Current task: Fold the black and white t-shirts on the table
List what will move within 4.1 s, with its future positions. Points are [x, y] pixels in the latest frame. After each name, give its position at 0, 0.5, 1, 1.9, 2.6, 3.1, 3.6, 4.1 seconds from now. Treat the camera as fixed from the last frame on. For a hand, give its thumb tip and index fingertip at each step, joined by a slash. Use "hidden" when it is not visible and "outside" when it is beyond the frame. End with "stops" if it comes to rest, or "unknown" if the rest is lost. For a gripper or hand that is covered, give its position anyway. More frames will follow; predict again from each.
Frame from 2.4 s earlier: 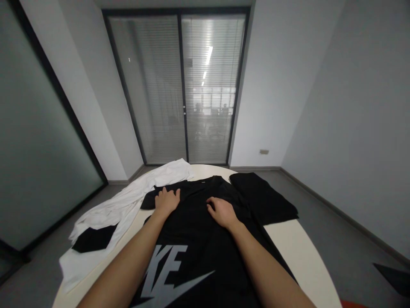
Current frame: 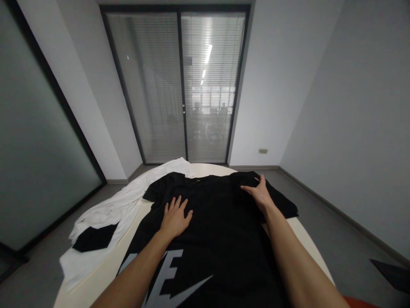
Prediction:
right hand: [243, 184]/[256, 174] [242, 183]/[251, 182] [254, 187]/[252, 177] [216, 202]/[220, 192] [226, 194]/[227, 190] [239, 197]/[239, 197] [245, 196]/[243, 198] [236, 197]/[232, 194]

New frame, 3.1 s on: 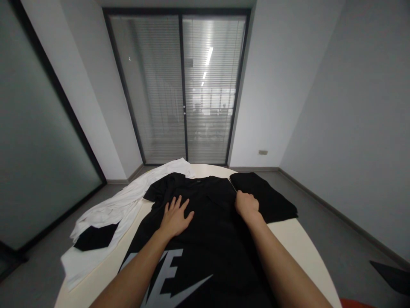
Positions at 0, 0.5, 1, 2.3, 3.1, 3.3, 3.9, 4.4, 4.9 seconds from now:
black Nike t-shirt: [202, 233] [201, 233] [201, 232] [193, 234] [194, 233] [194, 229] [194, 230] stops
right hand: [240, 198]/[239, 198] [245, 197]/[243, 199] [237, 198]/[232, 195] [212, 201]/[215, 203] [211, 215]/[209, 207] [215, 215]/[212, 208] [229, 261]/[222, 248] [220, 225]/[215, 223] [222, 219]/[216, 213]

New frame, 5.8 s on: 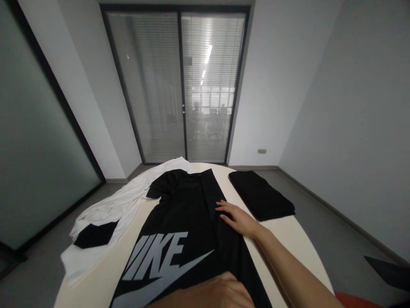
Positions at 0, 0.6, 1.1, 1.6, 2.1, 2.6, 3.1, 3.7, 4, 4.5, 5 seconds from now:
black Nike t-shirt: [191, 229] [191, 230] [190, 230] [190, 229] [192, 230] [198, 241] [204, 243] [198, 241] [197, 241] stops
right hand: [221, 216]/[216, 210] [220, 217]/[216, 209] [215, 217]/[211, 208] [201, 209]/[200, 194] [201, 209]/[202, 196] [209, 205]/[210, 203] [220, 206]/[221, 203] [218, 204]/[222, 202] [218, 203]/[222, 202] [218, 203]/[222, 202] [208, 199]/[212, 197]

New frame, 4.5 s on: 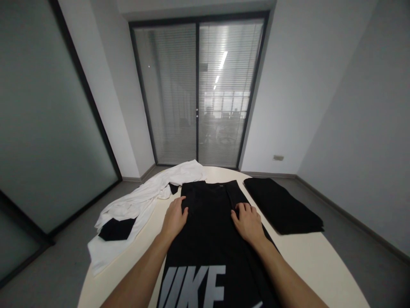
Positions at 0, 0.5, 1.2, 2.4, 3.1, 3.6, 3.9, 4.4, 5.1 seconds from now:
black Nike t-shirt: [213, 245] [212, 244] [214, 243] [216, 243] [227, 238] [232, 239] [235, 244] [238, 245] [239, 248]
left hand: [185, 207]/[186, 197] [179, 211]/[183, 198] [176, 216]/[186, 203] [195, 215]/[192, 211] [198, 230]/[199, 224] [205, 238]/[204, 232] [218, 240]/[220, 230] outside/[250, 265] [244, 307]/[258, 284]
right hand: [234, 210]/[237, 210] [223, 205]/[227, 203] [206, 200]/[206, 197] [194, 200]/[197, 201] [212, 188]/[208, 187] [210, 193]/[214, 188] [211, 196]/[216, 185] [224, 196]/[222, 185] [226, 207]/[225, 200]

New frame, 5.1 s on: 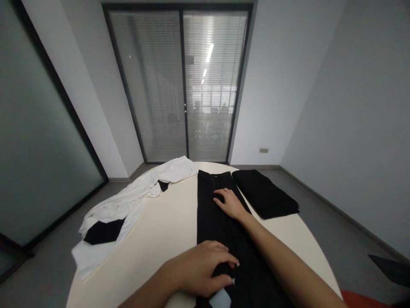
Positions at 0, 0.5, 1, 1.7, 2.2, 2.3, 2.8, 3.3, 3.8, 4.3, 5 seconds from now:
black Nike t-shirt: [227, 235] [222, 227] [215, 215] [216, 220] [217, 219] [217, 218] [216, 211] stops
left hand: [231, 286]/[243, 264] [217, 249]/[219, 235] [208, 245]/[209, 227] [211, 238]/[211, 232] [215, 270]/[220, 237] [216, 269]/[219, 233] [217, 261]/[217, 227] [216, 277]/[220, 247] [213, 281]/[212, 268] [215, 253]/[211, 251] [203, 231]/[202, 231]
right hand: [215, 199]/[215, 193] [211, 193]/[213, 187] [212, 181]/[213, 178] [219, 205]/[217, 200] [219, 213]/[216, 202] [219, 215]/[218, 202] [219, 213]/[221, 207] [229, 240]/[223, 238] [229, 282]/[223, 258] [224, 260]/[219, 254] [221, 226]/[222, 230]

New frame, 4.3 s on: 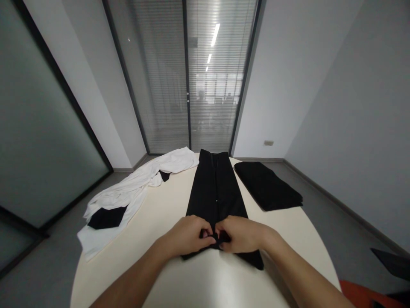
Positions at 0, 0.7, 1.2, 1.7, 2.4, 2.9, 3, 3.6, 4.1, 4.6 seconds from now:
black Nike t-shirt: [217, 201] [217, 200] [217, 204] [219, 221] [218, 228] [219, 233] [219, 236] [219, 242] [219, 243] [220, 250]
left hand: [214, 241]/[211, 239] [203, 221]/[202, 221] [203, 212]/[205, 209] [201, 234]/[200, 232] [200, 222]/[197, 222] unknown
right hand: [223, 249]/[219, 242] [221, 216]/[222, 221] [222, 209]/[220, 211] [223, 225]/[223, 229] [222, 215]/[219, 218] [220, 213]/[217, 215] [220, 216]/[217, 220] [218, 209]/[215, 211] [223, 200]/[218, 193] [231, 216]/[220, 209]

